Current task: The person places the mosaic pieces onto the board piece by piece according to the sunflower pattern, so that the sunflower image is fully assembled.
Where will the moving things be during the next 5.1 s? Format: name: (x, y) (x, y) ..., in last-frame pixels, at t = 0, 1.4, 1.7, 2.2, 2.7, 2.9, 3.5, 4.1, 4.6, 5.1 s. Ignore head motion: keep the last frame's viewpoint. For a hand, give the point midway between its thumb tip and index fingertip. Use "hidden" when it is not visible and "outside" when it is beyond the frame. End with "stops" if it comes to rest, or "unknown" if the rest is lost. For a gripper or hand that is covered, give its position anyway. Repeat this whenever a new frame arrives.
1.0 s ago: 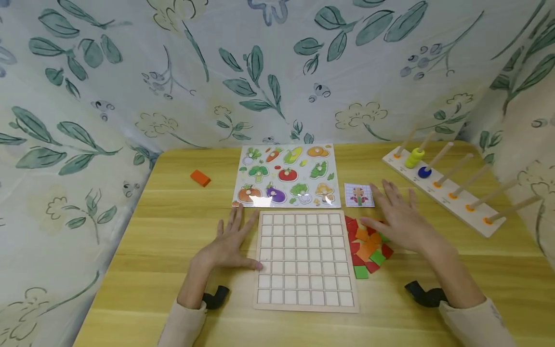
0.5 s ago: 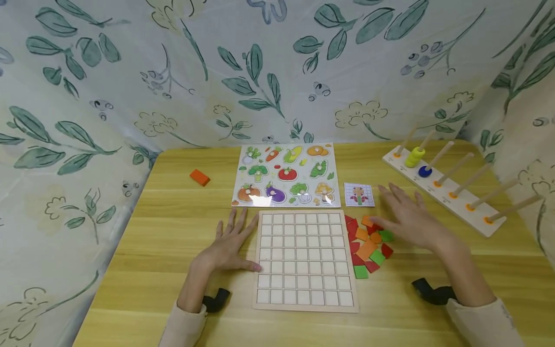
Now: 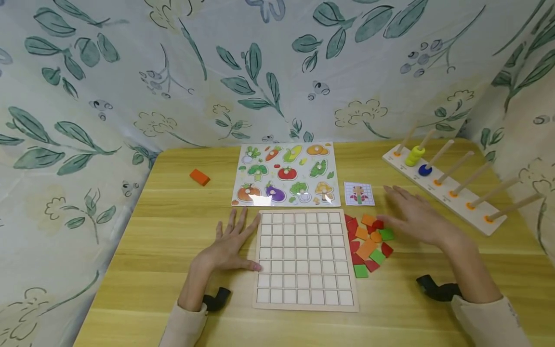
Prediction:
right hand: (385, 202) (381, 221) (383, 222) (380, 220) (375, 228) (378, 227) (381, 227) (381, 232) (378, 229) (375, 226)

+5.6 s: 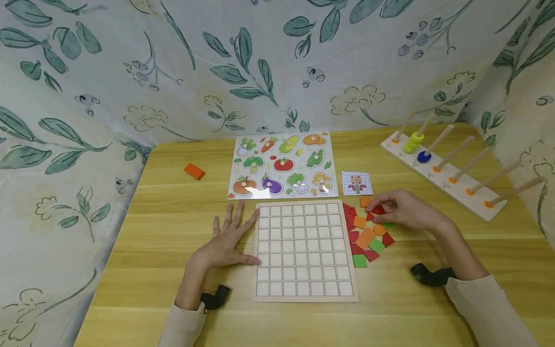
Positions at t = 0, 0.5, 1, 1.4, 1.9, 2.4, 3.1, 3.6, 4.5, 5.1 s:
red triangle tile: (369, 217) (349, 213) (313, 220) stops
right hand: (375, 217) (353, 216) (317, 221) (318, 220) (314, 222) (314, 221) (351, 201) (375, 201) (372, 206) (371, 209)

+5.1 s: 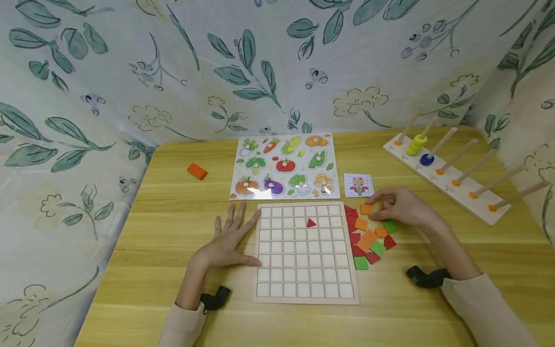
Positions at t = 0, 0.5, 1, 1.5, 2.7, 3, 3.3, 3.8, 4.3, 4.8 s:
orange square tile: (366, 209) (365, 208) (321, 214) (304, 221) (300, 222) stops
right hand: (373, 211) (371, 210) (326, 217) (307, 223) (305, 223) (305, 223) (313, 217) (358, 205) (360, 210) (365, 208)

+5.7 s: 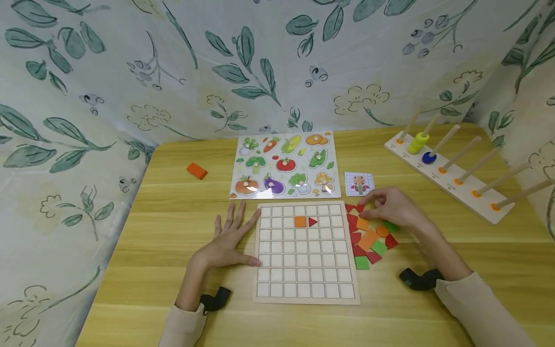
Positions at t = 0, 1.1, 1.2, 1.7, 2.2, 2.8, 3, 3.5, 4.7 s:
red triangle tile: (360, 208) (293, 220) (291, 221) stops
right hand: (366, 211) (297, 223) (294, 224) (292, 225) (291, 225) (292, 225) (292, 224) (327, 211) (368, 220)

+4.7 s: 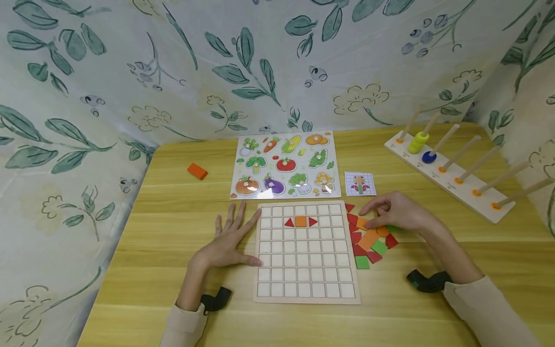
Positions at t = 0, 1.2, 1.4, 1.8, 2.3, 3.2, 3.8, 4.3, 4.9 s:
orange square tile: (362, 223) (365, 212) (364, 210) (331, 224) (317, 233) stops
right hand: (368, 220) (372, 214) (370, 212) (338, 226) (323, 235) (319, 236) (318, 236) (341, 221) (372, 216)

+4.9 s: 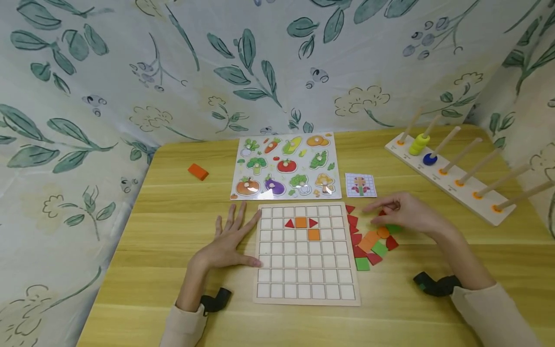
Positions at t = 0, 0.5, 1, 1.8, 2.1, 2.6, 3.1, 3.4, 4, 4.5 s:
orange circle tile: (382, 232) (376, 225) (374, 218) (365, 218) (340, 225) (306, 235) (304, 235) stops
right hand: (373, 218) (380, 224) (378, 219) (369, 220) (344, 226) (309, 237) (306, 236) (306, 236) (304, 238) (347, 218)

